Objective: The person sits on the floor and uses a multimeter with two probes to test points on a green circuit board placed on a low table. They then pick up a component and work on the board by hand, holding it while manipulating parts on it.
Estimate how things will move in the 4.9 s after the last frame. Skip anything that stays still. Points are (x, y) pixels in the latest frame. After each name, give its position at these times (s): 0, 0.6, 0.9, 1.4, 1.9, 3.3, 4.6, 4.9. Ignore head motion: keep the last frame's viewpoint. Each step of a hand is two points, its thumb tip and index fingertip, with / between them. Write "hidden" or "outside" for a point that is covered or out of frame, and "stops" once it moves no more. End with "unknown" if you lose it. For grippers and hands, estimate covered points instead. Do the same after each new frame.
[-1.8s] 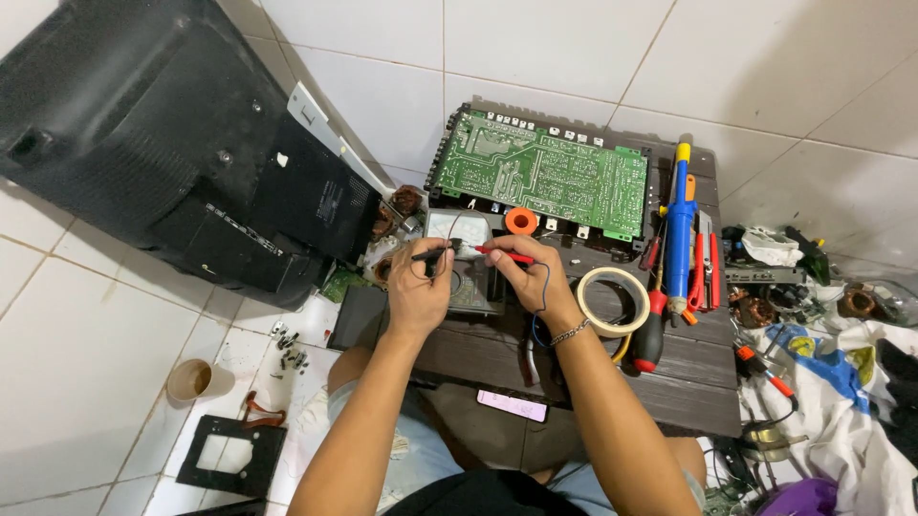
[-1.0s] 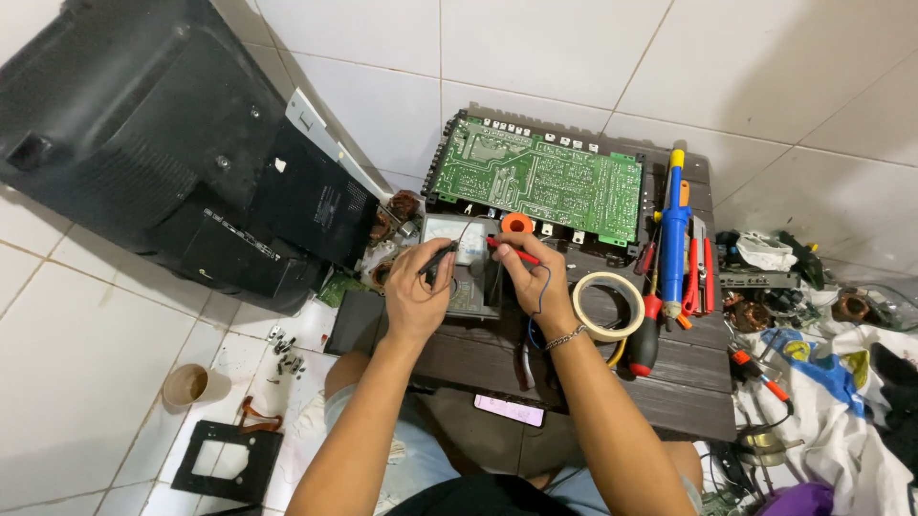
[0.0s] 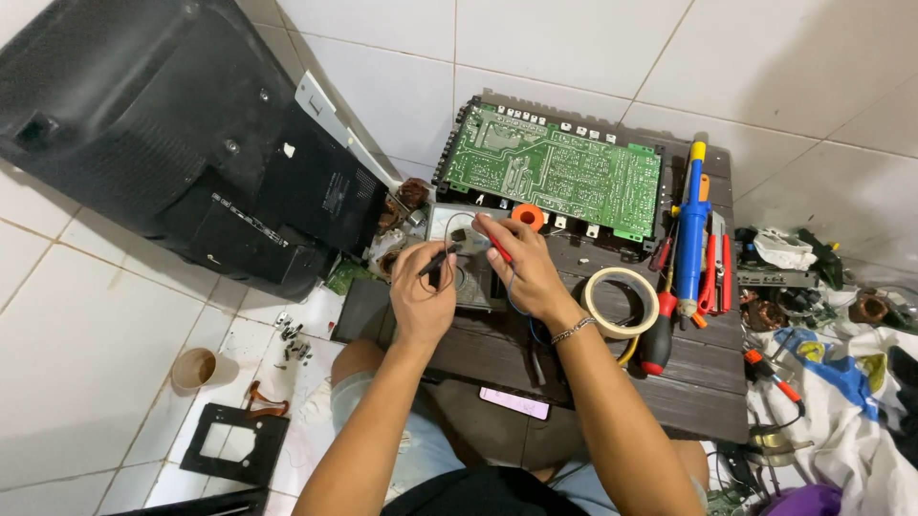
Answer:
right hand: (489, 250)/(477, 216) (490, 246)/(483, 225) (492, 247)/(482, 232) (496, 246)/(484, 235) (493, 247)/(482, 237) (494, 246)/(483, 233) (494, 247)/(483, 239) (494, 249)/(483, 241)

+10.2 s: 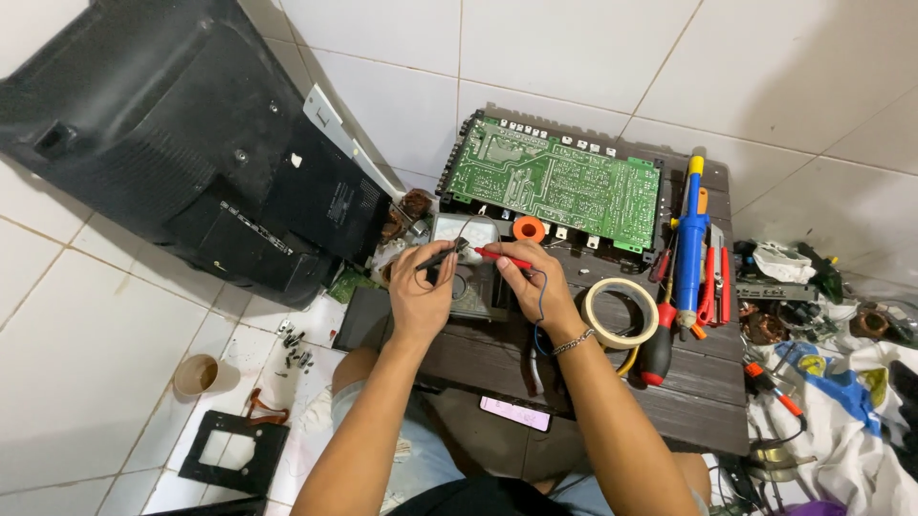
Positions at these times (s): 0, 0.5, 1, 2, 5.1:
red multimeter probe: (503, 258) (502, 259) (504, 260) (567, 246) (535, 283)
left hand: (452, 251)/(447, 243) (447, 258)/(446, 251) (449, 259)/(447, 253) (501, 307)/(524, 274) (390, 452)/(373, 422)
right hand: (498, 258)/(487, 246) (495, 260)/(484, 248) (496, 260)/(487, 248) (570, 245)/(555, 224) (675, 370)/(663, 369)

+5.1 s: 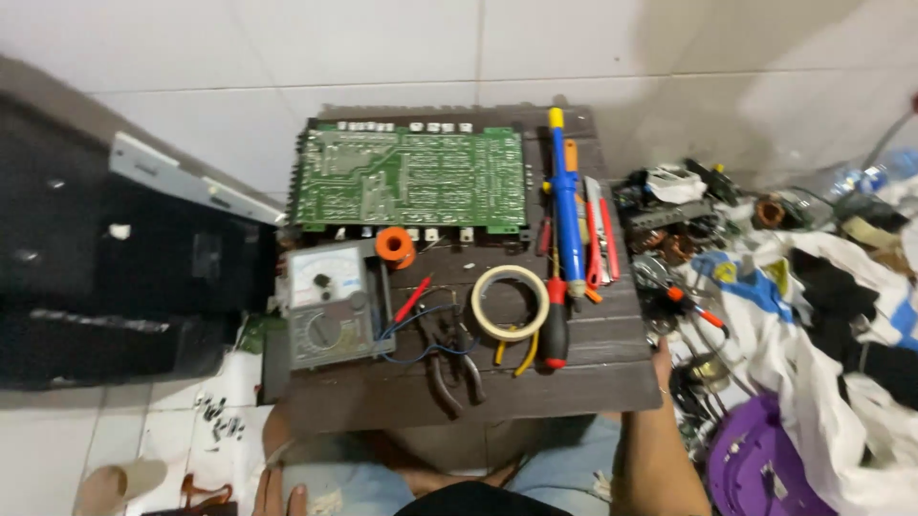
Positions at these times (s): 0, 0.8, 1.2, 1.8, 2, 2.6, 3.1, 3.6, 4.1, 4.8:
small black transistor: (321, 281) (321, 281) (316, 279) (371, 269) (376, 244) (390, 170) (396, 174) (388, 175) (394, 175) (376, 180)
red utility knife: (601, 232) (601, 232) (601, 232) (598, 215) (599, 211) (432, 162) (432, 180) (437, 177) (640, 198) (647, 350)
left hand: (328, 503)/(298, 481) (262, 379)/(261, 357) (316, 287)/(316, 268) (378, 279)/(364, 266) (387, 249)/(378, 238) (392, 179)/(393, 171) (398, 180)/(396, 174) (389, 180)/(389, 172) (395, 184)/(392, 174) (374, 184)/(372, 176)
right hand: (602, 313)/(592, 314) (647, 359)/(641, 355) (679, 364)/(665, 358) (587, 224)/(613, 207) (580, 231)/(599, 222) (442, 176)/(433, 150) (441, 193)/(433, 168) (436, 190)/(431, 163) (607, 215)/(640, 216) (630, 357)/(641, 365)

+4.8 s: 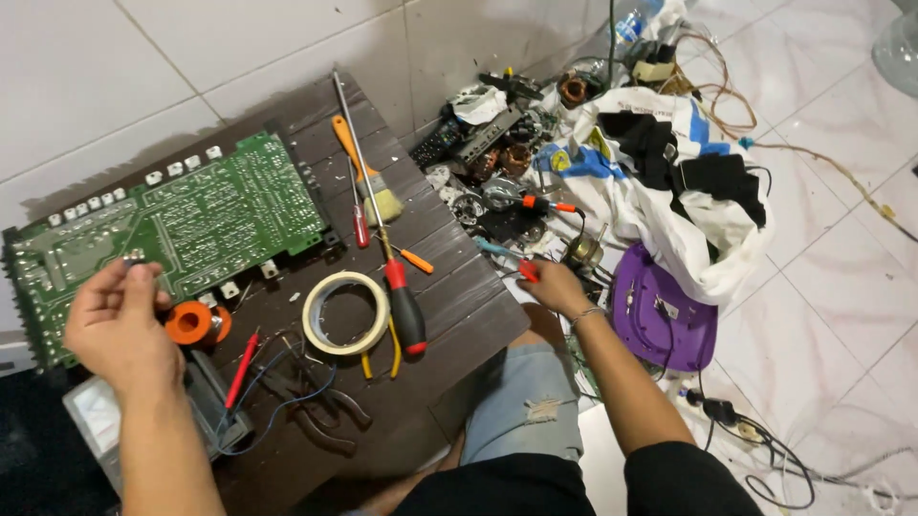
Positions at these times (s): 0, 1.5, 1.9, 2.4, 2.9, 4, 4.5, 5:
small black transistor: (136, 264) (131, 259) (134, 256) (149, 254) (159, 244) stops
red utility knife: (526, 269) (479, 265) (543, 254) (520, 232) (450, 194) (346, 143) (241, 222) (346, 117)
blue and yellow desoldering pump: hidden (466, 241) (503, 196) (432, 170) (344, 198) (170, 279) stops
left hand: (138, 268)/(127, 262) (135, 268)/(122, 261) (143, 267)/(127, 256) (153, 261)/(136, 255) (163, 255)/(152, 246) (156, 257)/(150, 246) (165, 258)/(153, 250) (157, 259)/(148, 252)
right hand: (516, 283)/(529, 285) (482, 279)/(487, 275) (522, 265)/(535, 260) (503, 251)/(514, 233) (420, 237)/(432, 221) (295, 187)/(302, 165) (190, 251)/(187, 238) (283, 143)/(286, 128)

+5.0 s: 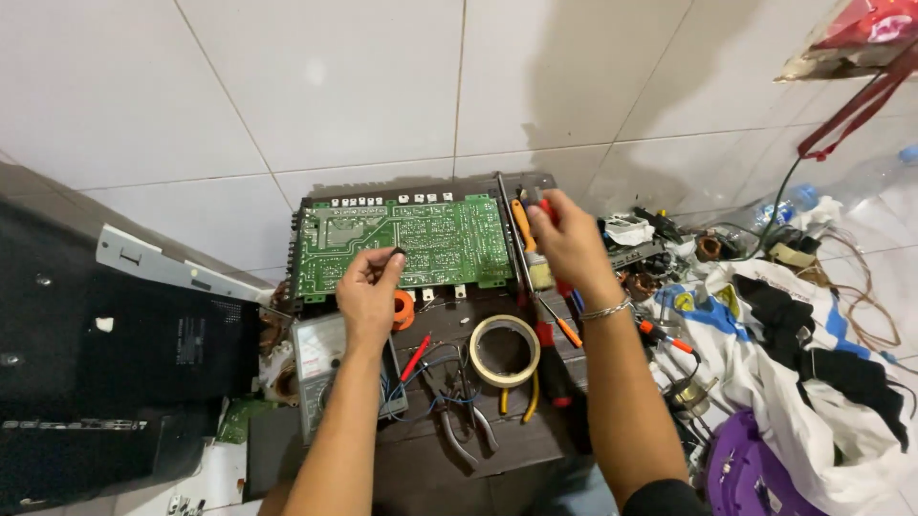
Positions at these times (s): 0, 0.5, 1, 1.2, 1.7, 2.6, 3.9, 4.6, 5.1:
red utility knife: (545, 211) (573, 246) (426, 269) (418, 260) (410, 259) (417, 257) stops
right hand: (526, 214)/(526, 206) (553, 253)/(561, 246) (425, 276)/(426, 267) (414, 267)/(413, 255) (407, 268)/(404, 254) (414, 264)/(410, 251) (408, 261)/(406, 248) (411, 263)/(407, 253) (415, 261)/(413, 249)

